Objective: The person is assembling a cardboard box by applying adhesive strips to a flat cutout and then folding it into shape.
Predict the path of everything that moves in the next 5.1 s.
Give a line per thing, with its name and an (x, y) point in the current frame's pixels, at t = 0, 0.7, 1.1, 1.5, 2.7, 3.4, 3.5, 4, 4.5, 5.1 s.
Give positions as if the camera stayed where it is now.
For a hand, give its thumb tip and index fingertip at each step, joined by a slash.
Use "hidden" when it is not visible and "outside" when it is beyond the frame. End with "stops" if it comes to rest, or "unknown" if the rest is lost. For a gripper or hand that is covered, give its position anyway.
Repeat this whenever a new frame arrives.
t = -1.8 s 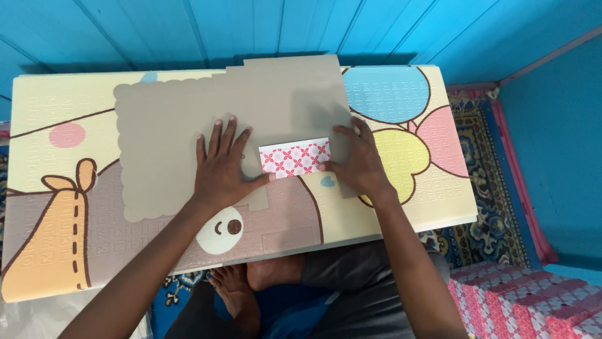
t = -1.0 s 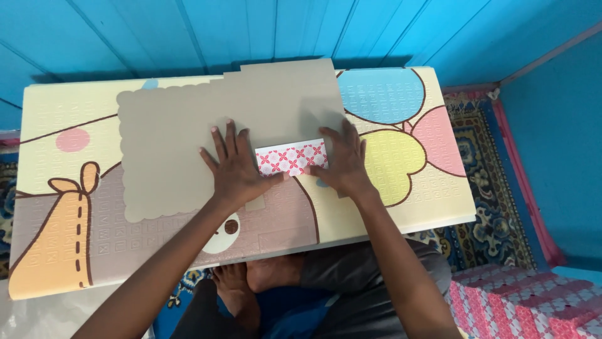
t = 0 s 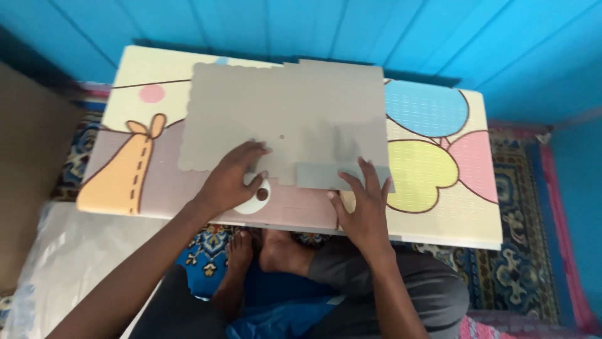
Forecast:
left hand: (260, 177)/(265, 152) (266, 180)/(269, 159) (269, 180)/(267, 163) (269, 177)/(263, 167) (273, 154)/(270, 154) (271, 156)/(269, 149) (269, 162)/(268, 158) (270, 160)/(268, 152) (267, 155)/(268, 146) (271, 160)/(270, 149)
right hand: (330, 192)/(340, 172) (287, 189)/(287, 163) (288, 191)/(289, 162) (287, 187)/(290, 157) (289, 156)/(295, 157) (290, 159)/(300, 151) (290, 167)/(295, 160) (286, 159)/(291, 152) (291, 157)/(296, 142) (291, 160)/(295, 152)

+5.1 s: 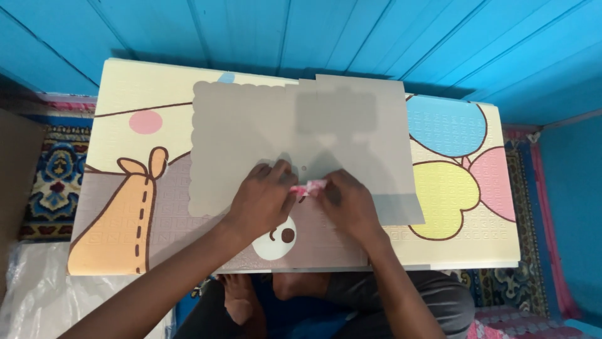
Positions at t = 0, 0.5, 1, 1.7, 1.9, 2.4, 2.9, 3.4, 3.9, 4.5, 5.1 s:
left hand: (295, 197)/(292, 185) (297, 195)/(293, 175) (295, 208)/(290, 198) (295, 195)/(296, 183) (298, 218)/(298, 208) (298, 199)/(304, 178) (299, 206)/(296, 194) (297, 209)/(297, 194) (294, 197)/(295, 176) (293, 220)/(294, 202) (292, 200)/(295, 174)
right hand: (318, 197)/(321, 187) (319, 192)/(325, 178) (315, 217)/(318, 203) (316, 198)/(321, 187) (319, 225)/(319, 209) (318, 193)/(320, 179) (319, 203)/(323, 191) (320, 217)/(322, 205) (319, 196)/(325, 182) (312, 228)/(319, 207) (314, 197)/(321, 177)

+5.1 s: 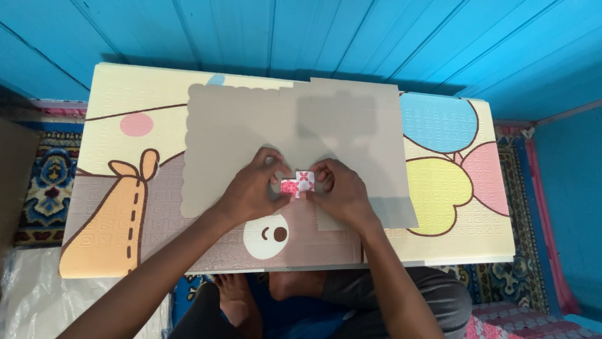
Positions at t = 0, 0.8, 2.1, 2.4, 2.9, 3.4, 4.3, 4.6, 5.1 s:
grey cardboard box cutout with pink patterned underside: (297, 152) (297, 152) (367, 158) stops
left hand: (285, 198)/(288, 172) (287, 200)/(290, 173) (299, 224)/(304, 187) (300, 222)/(304, 185) (302, 218)/(305, 187) (303, 216)/(304, 191) (298, 208)/(306, 206) (292, 209)/(303, 206) (304, 196)/(309, 192)
right hand: (307, 195)/(314, 175) (307, 196)/(313, 173) (359, 242)/(366, 210) (358, 230)/(360, 211) (351, 217)/(348, 199) (348, 219)/(346, 202) (346, 220)/(346, 202) (346, 207)/(344, 202) (350, 198)/(343, 193)

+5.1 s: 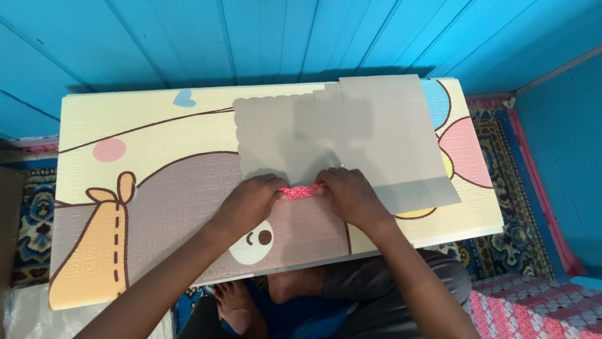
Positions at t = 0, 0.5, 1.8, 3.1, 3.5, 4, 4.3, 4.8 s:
left hand: (280, 194)/(285, 190) (289, 196)/(289, 193) (272, 207)/(275, 202) (282, 195)/(269, 165) (282, 193)/(268, 165) (286, 216)/(277, 201) (283, 225)/(277, 199) (275, 221)/(258, 169)
right hand: (326, 189)/(319, 186) (316, 193)/(318, 187) (321, 199)/(316, 196) (318, 184)/(322, 177) (316, 188)/(321, 178) (322, 201)/(322, 199) (314, 214)/(316, 200) (306, 188)/(305, 177)

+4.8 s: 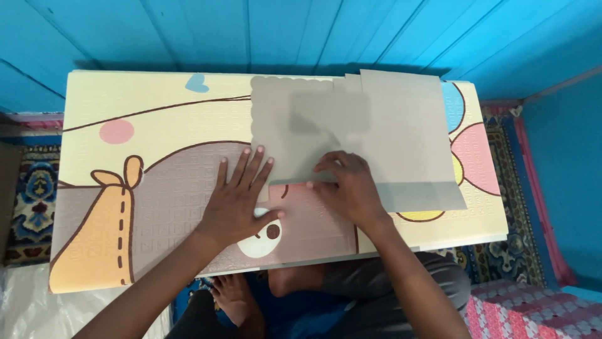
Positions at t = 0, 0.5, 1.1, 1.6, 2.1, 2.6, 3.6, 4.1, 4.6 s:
left hand: (284, 215)/(270, 162) (285, 218)/(281, 170) (283, 215)/(281, 178) (277, 219)/(266, 158) (280, 220)/(265, 160) (277, 217)/(273, 172) (276, 213)/(280, 184) (315, 221)/(321, 184) (315, 226)/(321, 181)
right hand: (316, 184)/(317, 173) (310, 175)/(315, 162) (307, 185)/(315, 163) (289, 212)/(286, 198) (285, 195)/(285, 187) (285, 175)/(288, 171) (302, 177)/(307, 167) (340, 177)/(336, 172) (337, 182)/(337, 167)

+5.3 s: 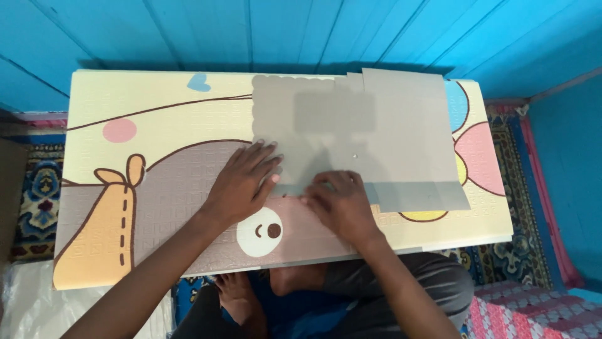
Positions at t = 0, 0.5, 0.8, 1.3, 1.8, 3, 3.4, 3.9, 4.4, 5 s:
grey cardboard box cutout with pink patterned underside: (353, 139) (356, 137) (354, 136) (354, 137) (353, 136) (368, 133) (367, 134) stops
left hand: (279, 178)/(282, 160) (265, 178)/(279, 161) (258, 181)/(276, 156) (275, 178)/(275, 151) (269, 171)/(275, 151) (282, 205)/(287, 177) (284, 208)/(279, 187) (285, 205)/(278, 190) (284, 197)/(278, 189) (280, 194)/(275, 191)
right hand: (310, 200)/(307, 190) (311, 182)/(311, 169) (310, 175)/(315, 162) (295, 178)/(306, 166) (301, 187)/(306, 178) (336, 183)/(336, 182) (312, 196)/(309, 178) (293, 207)/(291, 190) (291, 201)/(292, 189) (288, 180)/(289, 172)

